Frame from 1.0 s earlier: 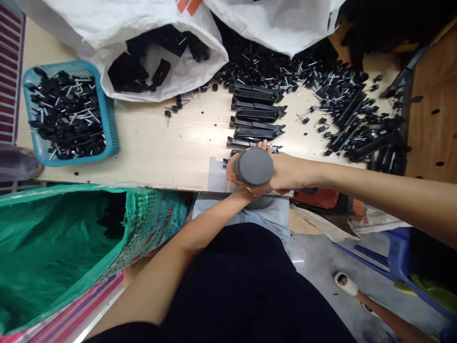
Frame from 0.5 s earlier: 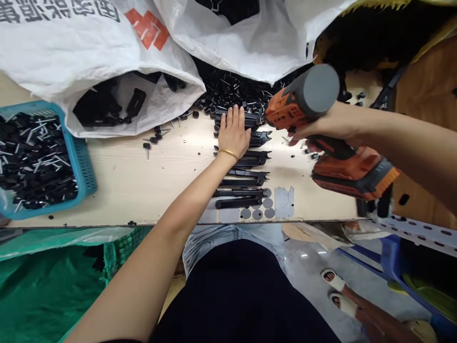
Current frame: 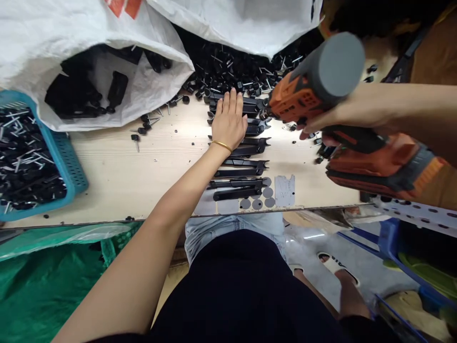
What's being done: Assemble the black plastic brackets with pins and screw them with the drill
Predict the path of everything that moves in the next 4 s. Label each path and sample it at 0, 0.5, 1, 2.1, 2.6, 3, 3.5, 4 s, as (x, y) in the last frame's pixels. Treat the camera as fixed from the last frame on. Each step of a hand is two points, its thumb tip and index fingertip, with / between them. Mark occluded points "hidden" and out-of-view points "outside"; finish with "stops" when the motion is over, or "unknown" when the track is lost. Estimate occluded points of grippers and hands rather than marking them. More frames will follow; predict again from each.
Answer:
orange cordless drill: (332, 124) (328, 134) (333, 167) (333, 213) (326, 222) (373, 221) (438, 220) (394, 206)
left hand: (254, 118)/(247, 91) (252, 116)/(247, 89) (250, 146)/(249, 119) (247, 170)/(250, 141) (245, 188)/(247, 164) (246, 190)/(249, 167) (262, 195)/(261, 191) (256, 215)/(255, 216)

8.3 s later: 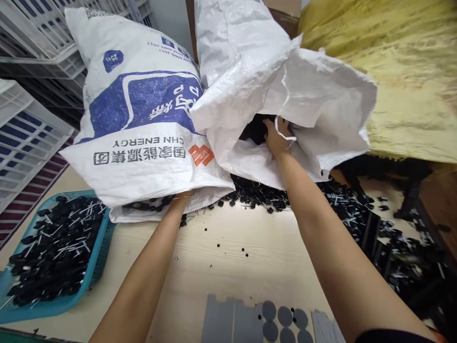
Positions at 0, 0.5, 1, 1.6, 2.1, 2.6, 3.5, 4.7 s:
black plastic channel piece: hidden (297, 179) (308, 176) (295, 296) (281, 304) (275, 310) (283, 316) (281, 318)
short black ball-end arm: hidden (202, 184) (223, 229) (251, 290) (244, 315) (256, 300) (266, 302) (272, 306)
bunch of black channel pieces: hidden (311, 172) (292, 174) (288, 178) stops
right hand: (266, 129)/(263, 121) (296, 199)/(301, 181) (328, 183)/(315, 175) (305, 322)/(307, 306) (279, 315)/(281, 299) (276, 326)/(271, 288) (281, 329)/(274, 293) (280, 329)/(275, 289)

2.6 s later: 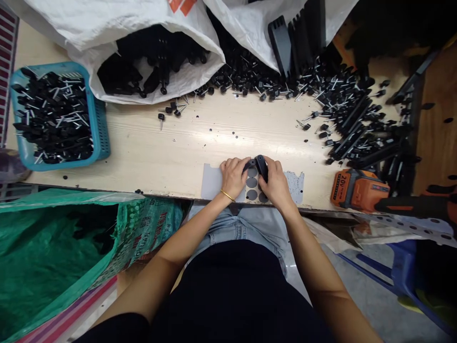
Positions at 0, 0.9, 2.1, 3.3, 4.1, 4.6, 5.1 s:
black plastic channel piece: (262, 169) (268, 173) (266, 173) (254, 163) (246, 159) (253, 172) (255, 191)
short black ball-end arm: (248, 166) (255, 166) (257, 169) (231, 162) (230, 183) (252, 207) (253, 228)
long black forked arm: hidden hidden hidden hidden (292, 153) (289, 146) (273, 156)
left hand: (245, 167)/(248, 157) (254, 168)/(258, 161) (263, 165)/(262, 158) (238, 163)/(237, 146) (243, 162)/(242, 160) (257, 176)/(255, 173) (254, 195)/(255, 179)
right hand: (261, 177)/(261, 157) (264, 179)/(263, 161) (264, 180)/(263, 157) (360, 66)/(374, 53) (288, 159)/(291, 161) (275, 148)/(277, 162) (261, 161)/(267, 174)

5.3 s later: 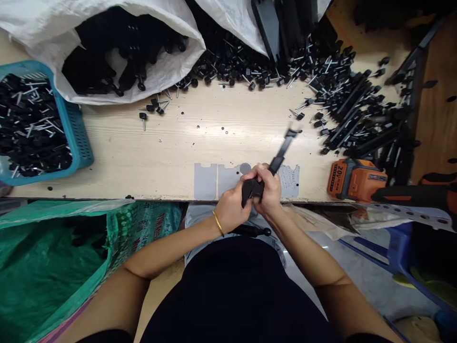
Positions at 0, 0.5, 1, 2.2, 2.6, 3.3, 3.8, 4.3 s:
black plastic channel piece: (247, 192) (253, 196) (259, 195) (238, 158) (246, 158) (239, 158) stops
short black ball-end arm: (253, 231) (250, 233) (255, 232) (211, 169) (223, 168) stops
long black forked arm: (277, 162) (283, 163) (294, 162) (274, 158) (280, 165) (271, 167) (275, 168) (277, 168)
black-headed metal pin: hidden hidden hidden hidden hidden (199, 151) (213, 152) (213, 152)
black-headed metal pin: hidden hidden hidden (300, 114) (300, 114) (270, 157) (260, 158) (263, 159)
left hand: (249, 199)/(250, 181) (252, 202)/(255, 185) (256, 200)/(259, 184) (238, 160)/(241, 151) (246, 162)/(257, 151) (192, 149)/(200, 146) (211, 151)/(216, 151) (212, 154)/(217, 152)
right hand: (260, 162)/(263, 178) (259, 170)/(264, 183) (270, 167)/(274, 181) (246, 165)/(246, 154) (292, 124)/(298, 111) (275, 159)/(266, 156) (262, 159)/(258, 155) (266, 164)/(258, 154)

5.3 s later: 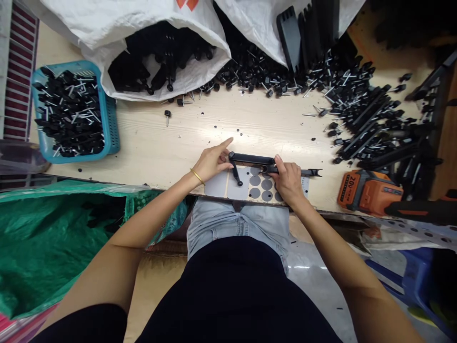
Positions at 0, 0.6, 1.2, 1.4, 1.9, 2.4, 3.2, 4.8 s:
black plastic channel piece: (252, 159) (254, 160) (253, 159) (253, 159) (253, 160) (260, 170) (261, 185) (243, 164)
short black ball-end arm: (236, 172) (234, 169) (234, 166) (231, 165) (232, 167) (247, 199) (268, 222) (213, 181)
long black forked arm: (293, 172) (290, 175) (288, 175) (287, 176) (286, 176) (302, 162) (303, 141) (279, 147)
left hand: (231, 163)/(232, 141) (241, 178)/(223, 154) (240, 177)/(222, 152) (239, 178)/(225, 150) (234, 174)/(223, 144) (247, 175)/(252, 170) (272, 198)/(269, 192) (246, 171)/(250, 144)
right hand: (272, 171)/(272, 154) (272, 177)/(274, 154) (248, 163)/(232, 147) (246, 162)/(231, 147) (245, 167)/(231, 152) (295, 171)/(297, 163) (293, 140)/(277, 161) (287, 151)/(291, 143)

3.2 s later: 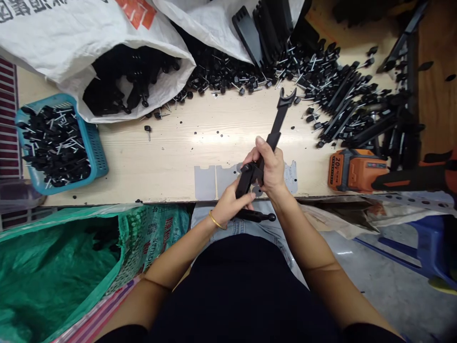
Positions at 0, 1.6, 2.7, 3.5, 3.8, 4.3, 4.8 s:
black plastic channel piece: (245, 181) (228, 163) (246, 176) (230, 110) stops
short black ball-end arm: (256, 216) (201, 185) hidden (217, 97) stops
long black forked arm: (276, 131) (259, 141) (268, 172) (245, 103) stops
black plastic channel piece: hidden hidden hidden (287, 93) (256, 151) (249, 160) (245, 164)
short black ball-end arm: hidden hidden hidden hidden hidden (223, 166) (234, 162)
left hand: (257, 193)/(254, 187) (231, 171)/(229, 143) (258, 185)/(253, 142) (175, 90)/(160, 75) (148, 87)/(135, 80) (226, 166)/(224, 162) (236, 161)/(235, 152)
right hand: (260, 133)/(253, 156) (259, 144)/(265, 136) (240, 139)/(239, 128) (294, 101)/(297, 91) (260, 162)/(265, 152) (253, 170)/(254, 165) (243, 173)/(244, 150)

